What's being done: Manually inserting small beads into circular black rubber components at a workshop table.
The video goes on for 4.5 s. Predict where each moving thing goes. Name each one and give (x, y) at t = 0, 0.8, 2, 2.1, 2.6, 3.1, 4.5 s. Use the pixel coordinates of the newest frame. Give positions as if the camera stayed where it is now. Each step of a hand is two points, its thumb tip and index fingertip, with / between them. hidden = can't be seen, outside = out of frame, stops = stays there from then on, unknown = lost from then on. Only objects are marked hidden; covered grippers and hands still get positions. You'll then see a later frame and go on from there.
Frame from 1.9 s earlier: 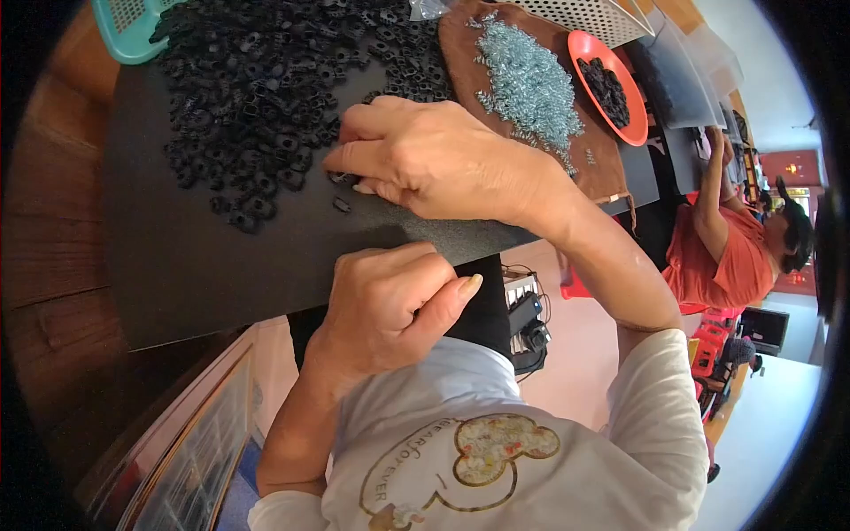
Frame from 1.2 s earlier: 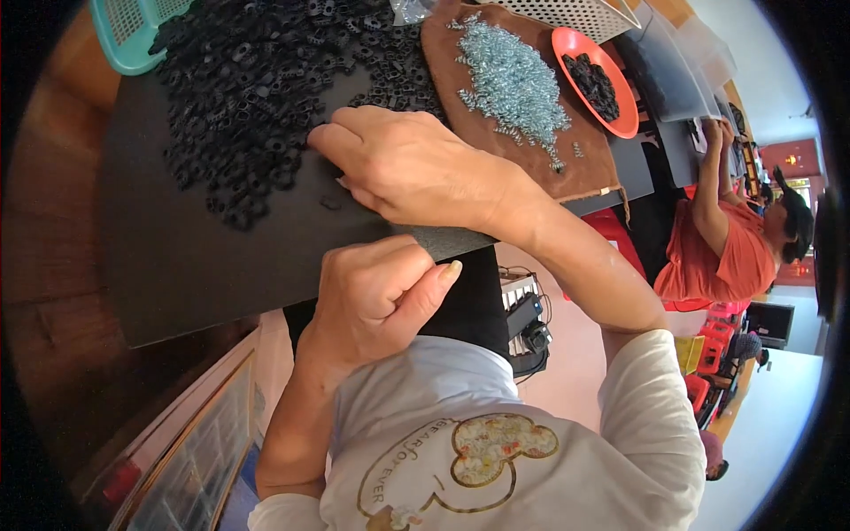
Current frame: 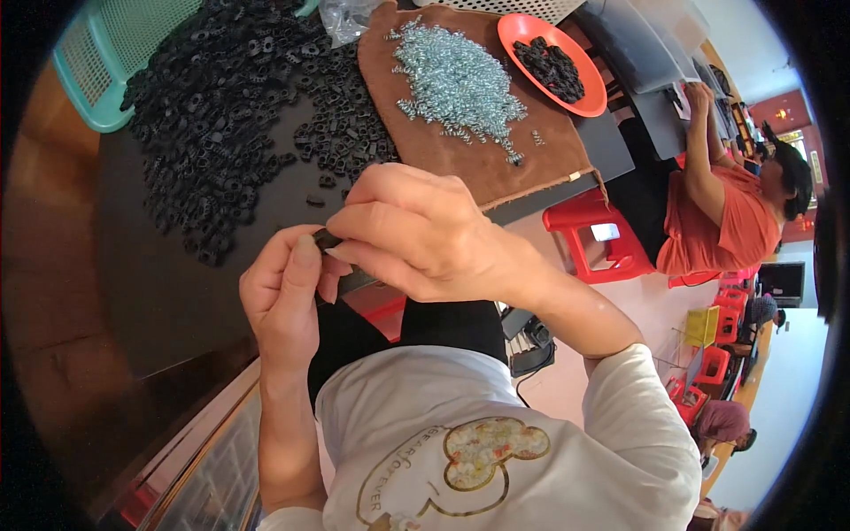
black plastic housing: (325, 240) (328, 248) (338, 260) (336, 260) (331, 257) (331, 258) (323, 249)
left hand: (304, 244)/(330, 232) (313, 252)/(327, 254) (321, 257)/(335, 256) (321, 258)/(334, 255) (315, 256)/(330, 254) (316, 259)/(328, 257) (303, 247)/(321, 241)
right hand: (355, 254)/(343, 228) (348, 258)/(338, 224) (488, 153)/(494, 150) (490, 157)/(497, 154) (495, 158)/(496, 154) (499, 158)/(504, 152) (372, 229)/(372, 228)

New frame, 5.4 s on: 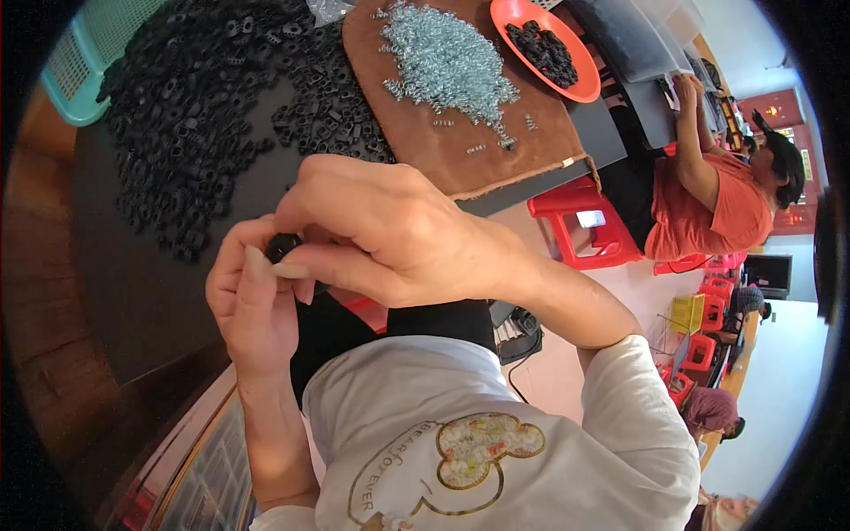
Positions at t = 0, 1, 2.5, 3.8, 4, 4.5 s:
black plastic housing: (282, 247) (268, 243) (297, 247) (315, 245) (315, 255) (329, 257)
left hand: (255, 249)/(286, 226) (240, 243)/(267, 236) (275, 244)/(291, 241) (300, 241)/(313, 256) (298, 250)/(315, 260) (329, 261)/(335, 255)
right hand: (300, 267)/(290, 227) (341, 203)/(339, 188) (320, 245)/(321, 239) (335, 233)/(333, 229) (331, 240)/(329, 236) (341, 240)/(344, 244)

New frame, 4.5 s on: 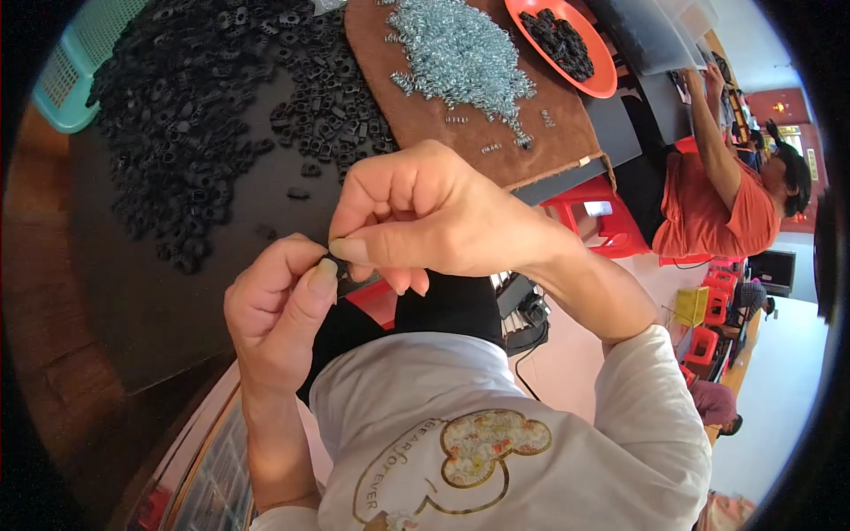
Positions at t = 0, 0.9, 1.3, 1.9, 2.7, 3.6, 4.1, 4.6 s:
black plastic housing: (336, 269) (324, 236) (333, 246) (321, 235) (316, 241) hidden hidden hidden
left hand: (336, 274)/(342, 264) (307, 238)/(325, 247) (320, 246)/(337, 248) (316, 241)/(330, 230) (306, 246)/(322, 241) (318, 256)/(334, 260) (341, 279)/(345, 292) (368, 273)/(356, 297)
right hand: (349, 253)/(352, 256) (335, 283)/(322, 201) (347, 265)/(353, 219) (342, 254)/(354, 213) (347, 269)/(358, 218) (575, 59)/(588, 36) (444, 112)/(440, 89) (266, 158)/(264, 145)

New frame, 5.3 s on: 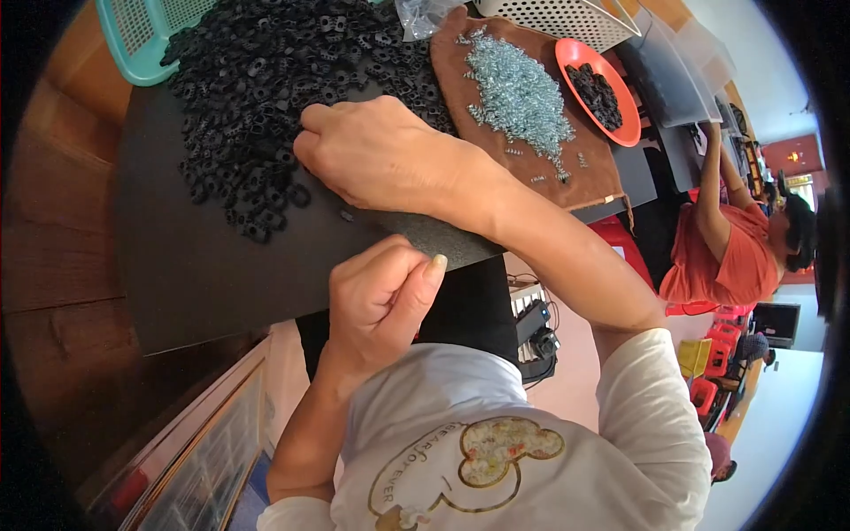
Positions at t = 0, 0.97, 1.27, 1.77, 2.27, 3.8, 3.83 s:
black plastic housing: hidden (377, 254) (388, 253) (399, 257) (378, 245) (326, 231) (329, 231)
small metal spring: (519, 152) (519, 152) (519, 152) (485, 177) (429, 221) (329, 229) (332, 229)
left hand: (438, 264)/(422, 282) (340, 231)/(379, 237) (364, 237)/(386, 245) (383, 245)/(395, 255) (353, 230)/(381, 240) (290, 224)/(336, 236) (293, 224)/(337, 235)
right hand: (331, 169)/(325, 154) (407, 270)/(398, 228) (461, 244)/(465, 210) (524, 168)/(523, 157) (440, 215)/(434, 212) (405, 208)/(404, 195) (401, 208)/(400, 194)

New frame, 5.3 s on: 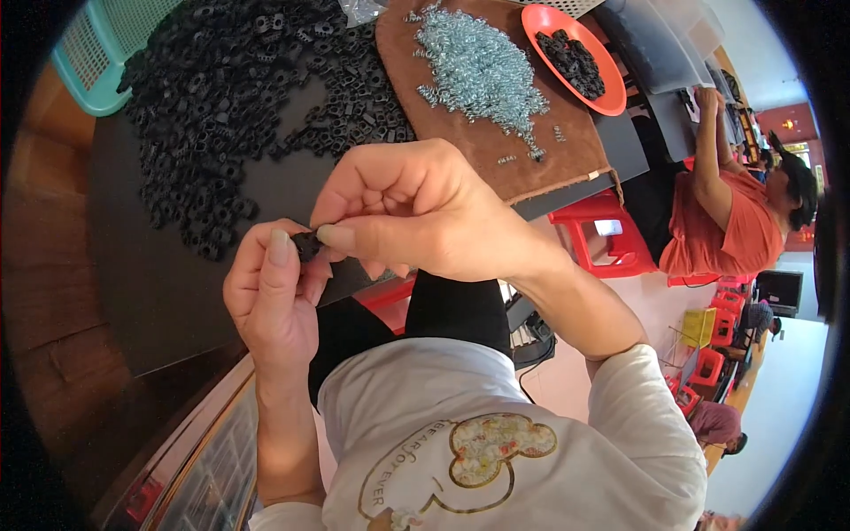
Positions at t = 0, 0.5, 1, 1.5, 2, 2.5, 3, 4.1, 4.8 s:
black plastic housing: (304, 246) (312, 250) (325, 249) (323, 249) (332, 244) (331, 248) (341, 253) (344, 245) (346, 248)
left hand: (269, 236)/(299, 235) (275, 245)/(306, 238) (301, 241)/(318, 242) (301, 234)/(317, 247) (315, 242)/(330, 235) (317, 251)/(336, 239) (329, 257)/(343, 249) (332, 251)/(341, 228) (334, 247)/(346, 256)
right hand: (329, 240)/(326, 236) (338, 245)/(337, 241) (354, 248)/(356, 246) (342, 247)/(348, 248) (335, 224)/(345, 215) (346, 232)/(346, 223) (367, 245)/(364, 243) (359, 231)/(365, 238) (366, 236)/(372, 239)

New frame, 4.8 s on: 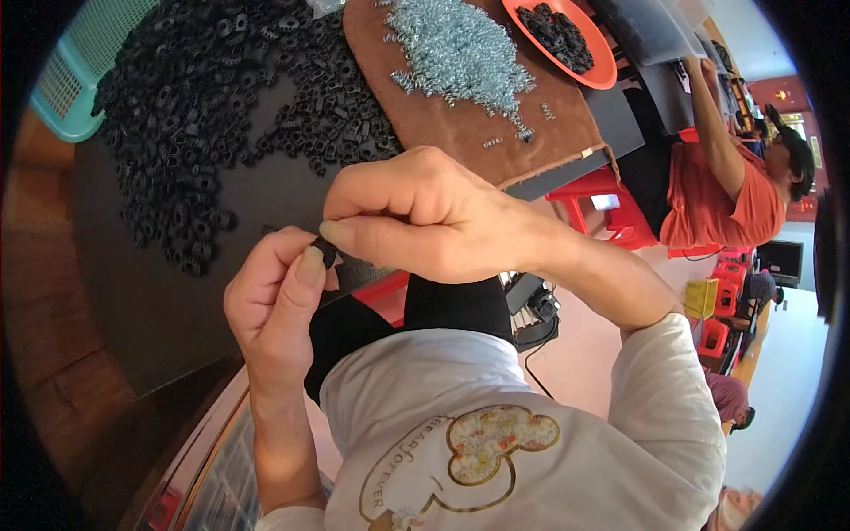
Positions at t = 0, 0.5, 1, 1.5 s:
left hand: (310, 253)/(325, 259) (318, 255)/(330, 261) (313, 255)/(325, 258) (306, 254)/(322, 241)
right hand: (341, 239)/(349, 241) (345, 244)/(363, 248) (339, 257)/(338, 243) (346, 270)/(333, 213)

